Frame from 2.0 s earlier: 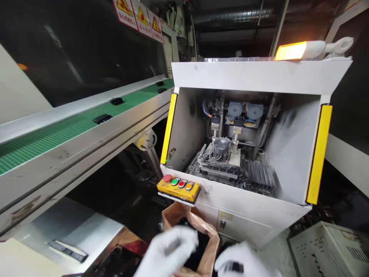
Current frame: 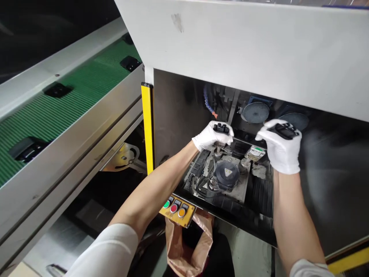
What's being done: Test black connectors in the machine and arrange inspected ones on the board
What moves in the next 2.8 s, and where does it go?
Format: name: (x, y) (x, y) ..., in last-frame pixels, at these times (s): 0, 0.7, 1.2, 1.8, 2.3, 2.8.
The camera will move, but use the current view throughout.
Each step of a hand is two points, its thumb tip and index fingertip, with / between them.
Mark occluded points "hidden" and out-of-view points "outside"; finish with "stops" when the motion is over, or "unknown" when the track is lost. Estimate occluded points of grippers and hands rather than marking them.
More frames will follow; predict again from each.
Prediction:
black plastic connector: (221, 129) outside hidden hidden hidden hidden
black plastic connector: (285, 131) outside outside hidden hidden hidden
left hand: (234, 140)/(231, 134) outside unknown
right hand: (249, 139)/(253, 135) outside unknown

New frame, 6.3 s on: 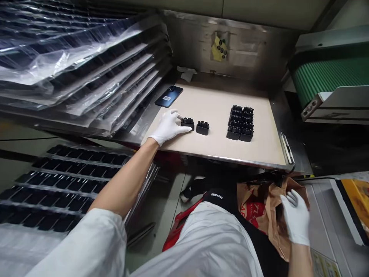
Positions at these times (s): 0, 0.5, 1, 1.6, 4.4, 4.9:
black plastic connector: (187, 124) (206, 173) (233, 182) (217, 179) hidden hidden
black air blow gun: hidden (283, 179) (278, 234) (254, 224) hidden (241, 201)
left hand: (191, 129)/(184, 120) (213, 179)/(212, 178) (236, 189)/(230, 187) (215, 181)/(215, 185) outside (209, 133)/(204, 129)
right hand: (281, 195)/(289, 190) (274, 174)/(276, 177) (268, 233)/(275, 240) (245, 224)/(252, 237) unknown

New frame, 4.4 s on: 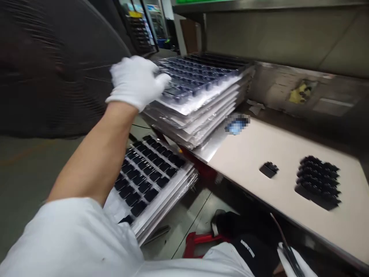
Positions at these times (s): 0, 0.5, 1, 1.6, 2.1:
black plastic connector: (269, 169) (273, 171) (230, 219) (224, 211) (224, 218)
black air blow gun: hidden outside outside (271, 270) (276, 271)
left hand: (169, 81)/(159, 81) (278, 180)/(271, 173) (234, 223)/(224, 222) (227, 211)/(225, 210) (227, 225)/(227, 220)

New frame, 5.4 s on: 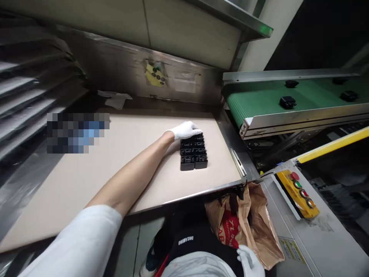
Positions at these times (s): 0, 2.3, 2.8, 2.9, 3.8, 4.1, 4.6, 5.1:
black plastic connector: (291, 83) (291, 83) (292, 113) (292, 124) outside outside (274, 247) (268, 238)
black plastic connector: (288, 102) hidden hidden (275, 225) outside outside (286, 260) (274, 246)
left hand: (203, 133)/(193, 137) (294, 90)/(282, 84) unknown

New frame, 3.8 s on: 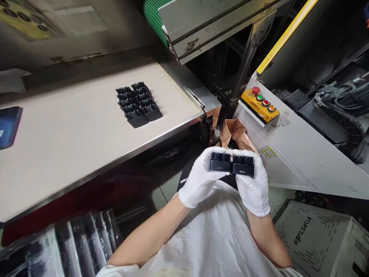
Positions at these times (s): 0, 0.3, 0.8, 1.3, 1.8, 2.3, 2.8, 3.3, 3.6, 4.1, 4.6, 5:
black plastic connector: (221, 162) (223, 153) (222, 142) (219, 140) (217, 139) (213, 136) (209, 135) (199, 135) (200, 138) (194, 137) (192, 137) (213, 137)
black plastic connector: (243, 165) (244, 159) (239, 148) (231, 144) (238, 145) (236, 146) (231, 144) (210, 170) (199, 184) (210, 176) (225, 174) (243, 166)
left hand: (233, 173)/(224, 152) (232, 161)/(226, 146) (230, 148)/(229, 133) (224, 152)/(230, 129) (222, 144)/(219, 124) (223, 143)/(213, 121) (217, 138)/(209, 121) (209, 141)/(198, 121) (206, 143)/(199, 122) (198, 142)/(196, 121) (194, 142)/(196, 122) (218, 141)/(216, 122)
right hand: (236, 170)/(244, 153) (236, 161)/(243, 147) (233, 148)/(234, 132) (227, 148)/(234, 126) (228, 146)/(239, 126) (228, 145)/(237, 123) (225, 141)/(234, 116) (221, 179)/(203, 132) (216, 195)/(176, 157) (224, 181)/(197, 136) (226, 168)/(220, 136) (239, 160)/(242, 126)

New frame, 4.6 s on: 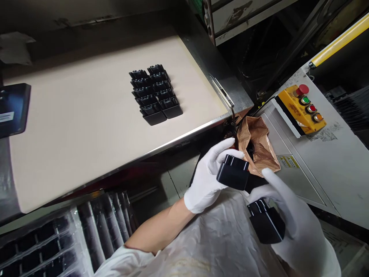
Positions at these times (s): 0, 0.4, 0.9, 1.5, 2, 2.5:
black plastic connector: (233, 172) (258, 170) (280, 179) (278, 189) (280, 169) hidden
black plastic connector: (266, 222) (295, 218) (305, 226) (297, 238) (314, 239) (330, 200)
left hand: (240, 186)/(234, 141) (268, 183)/(258, 142) (297, 194)/(273, 140) (315, 221)/(279, 143) (298, 171)/(287, 140) (328, 204)/(308, 204)
right hand: (263, 207)/(266, 168) (283, 201)/(304, 165) (290, 208)/(314, 172) (284, 222)/(306, 183) (303, 225)/(321, 182) (317, 197)/(336, 169)

